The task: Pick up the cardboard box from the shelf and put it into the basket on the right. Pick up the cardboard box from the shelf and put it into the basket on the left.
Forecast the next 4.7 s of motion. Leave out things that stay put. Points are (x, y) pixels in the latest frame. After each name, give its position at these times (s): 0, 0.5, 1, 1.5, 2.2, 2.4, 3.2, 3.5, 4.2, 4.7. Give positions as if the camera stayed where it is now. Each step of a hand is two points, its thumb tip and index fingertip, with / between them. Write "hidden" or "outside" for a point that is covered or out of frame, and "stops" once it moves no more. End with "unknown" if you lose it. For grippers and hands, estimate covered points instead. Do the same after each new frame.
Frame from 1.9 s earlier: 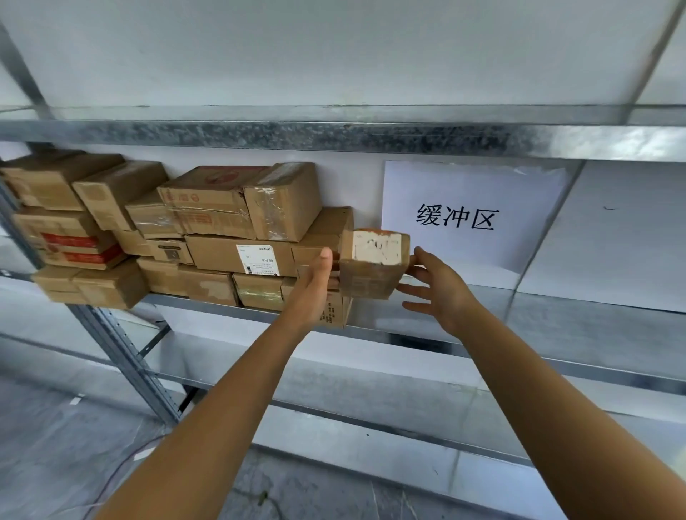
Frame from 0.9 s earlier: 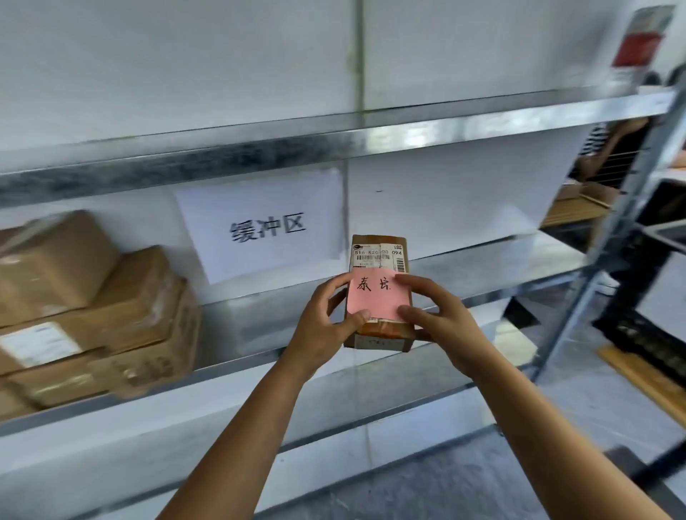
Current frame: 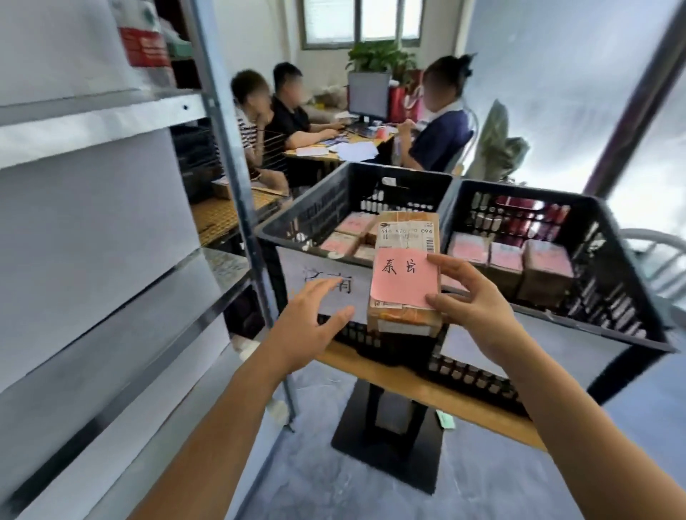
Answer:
small cardboard box with orange tape and pink note: (405, 273) (525, 225) (530, 262) (500, 300) (491, 312) (490, 309) (494, 300) (494, 300) hidden hidden
left hand: (353, 301)/(346, 270) (446, 246)/(450, 225) (482, 239)/(487, 218) (489, 244)/(492, 223) (487, 246)/(488, 226) (485, 248)/(488, 226) (474, 236)/(475, 217) (453, 232)/(444, 208) (280, 356)/(244, 324) outside
right hand: (421, 293)/(427, 256) (537, 246)/(546, 217) (541, 280)/(544, 255) (511, 314)/(510, 290) (487, 329)/(501, 301) (488, 326)/(497, 297) (495, 250)/(505, 226) (469, 238)/(475, 211) (308, 334)/(292, 287) outside

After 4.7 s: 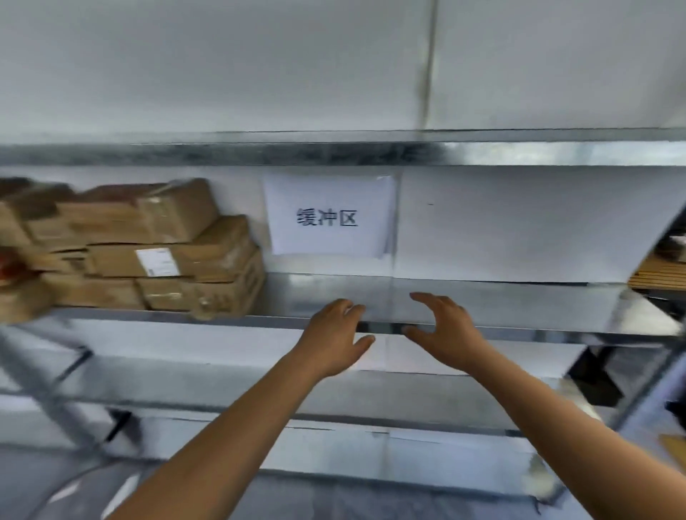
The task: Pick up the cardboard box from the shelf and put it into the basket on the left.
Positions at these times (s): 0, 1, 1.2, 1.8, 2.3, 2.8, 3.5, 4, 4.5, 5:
clear-taped cardboard box with pink note and blue-white label: (178, 210) (178, 210) (179, 206) (178, 211) (166, 217) (142, 221) (144, 225) (168, 220) (190, 229) (208, 212)
left hand: (376, 330)/(367, 298) (162, 217)/(150, 202) (157, 202)/(141, 193) (156, 187)/(156, 190) (159, 209)/(145, 200) (112, 200)/(115, 200) (108, 215)/(111, 209) (135, 224)/(124, 206) (171, 236)/(141, 205) (173, 240)/(151, 200)
right hand: (400, 326)/(409, 290) (195, 215)/(202, 196) (177, 199)/(187, 178) (175, 187)/(183, 183) (167, 204)/(173, 184) (152, 204)/(159, 210) (154, 225)/(165, 223) (154, 212)/(184, 204) (222, 211)/(221, 190) (220, 190)/(235, 178)

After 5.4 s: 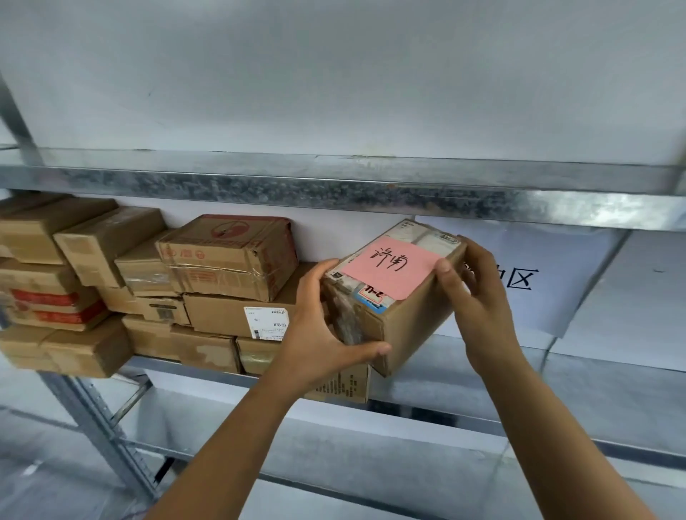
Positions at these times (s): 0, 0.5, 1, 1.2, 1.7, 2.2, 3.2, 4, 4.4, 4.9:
clear-taped cardboard box with pink note and blue-white label: (394, 292) (421, 295) (639, 367) outside hidden hidden hidden outside outside outside
left hand: (395, 355)/(349, 262) (416, 310)/(399, 255) (643, 406)/(586, 306) outside unknown
right hand: (434, 263)/(446, 236) (458, 282)/(480, 232) (683, 364)/outside outside unknown

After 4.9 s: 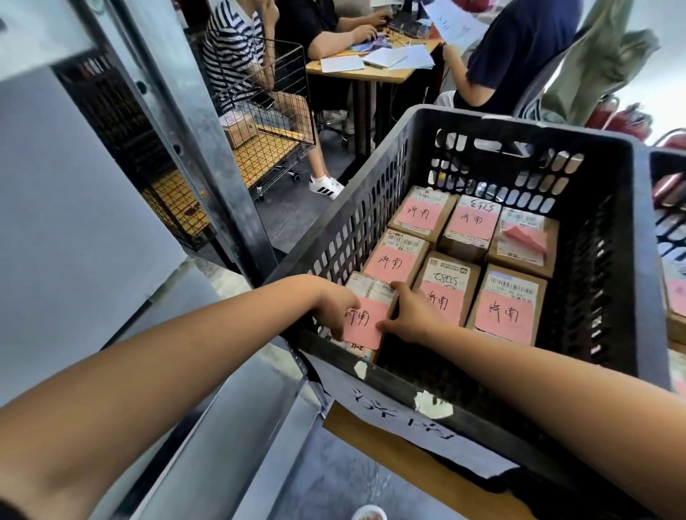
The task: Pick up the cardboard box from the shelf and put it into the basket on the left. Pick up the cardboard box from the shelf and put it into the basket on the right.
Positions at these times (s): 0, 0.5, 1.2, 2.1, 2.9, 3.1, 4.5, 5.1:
left hand: (346, 334)/(360, 295) (380, 295)/(374, 268) (388, 353)/(350, 302) unknown
right hand: (374, 323)/(392, 279) (404, 308)/(422, 255) (441, 350)/(444, 260) unknown

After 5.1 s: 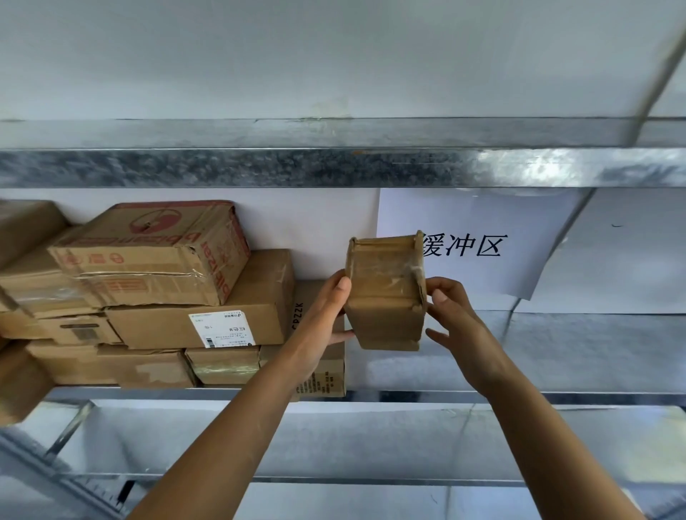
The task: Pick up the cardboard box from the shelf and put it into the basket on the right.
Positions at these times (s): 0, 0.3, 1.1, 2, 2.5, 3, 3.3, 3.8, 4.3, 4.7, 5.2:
creased brown cardboard box with pink note and barcode label: (386, 291) (396, 307) (401, 293) (414, 300) (421, 293) (466, 306) (617, 368) outside outside hidden hidden
left hand: (352, 273)/(364, 264) (369, 316)/(361, 291) (376, 309)/(362, 273) (378, 316)/(345, 257) (405, 333)/(356, 254) (469, 383)/(414, 283) (600, 419)/(582, 343) outside outside unknown
right hand: (431, 292)/(415, 286) (439, 292)/(424, 270) (401, 358)/(430, 285) (471, 319)/(481, 261) (479, 284)/(505, 258) (470, 319)/(552, 266) (664, 393)/outside outside unknown

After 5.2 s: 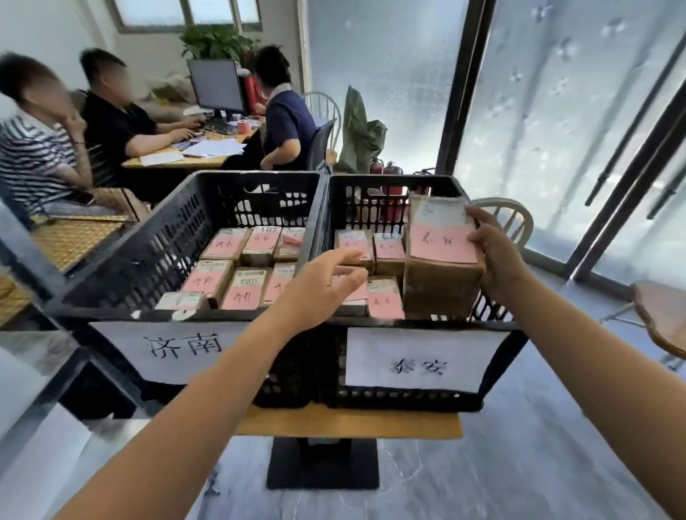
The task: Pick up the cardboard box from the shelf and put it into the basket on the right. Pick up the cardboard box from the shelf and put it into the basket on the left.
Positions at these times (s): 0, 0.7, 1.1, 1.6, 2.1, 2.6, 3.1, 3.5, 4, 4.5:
creased brown cardboard box with pink note and barcode label: (443, 257) (416, 288) (422, 302) (430, 302) (426, 304) (426, 304) hidden hidden hidden hidden
left hand: (366, 267)/(365, 244) (390, 241)/(382, 230) (388, 248)/(380, 239) (390, 257)/(379, 244) (381, 250)/(371, 235) (309, 225)/(296, 209) (154, 326)/(117, 305) outside unknown
right hand: (466, 241)/(460, 212) (428, 260)/(429, 245) (427, 277)/(423, 268) (414, 297)/(437, 269) (413, 310)/(427, 266) (323, 225)/(330, 196) (189, 305)/(170, 246) outside unknown

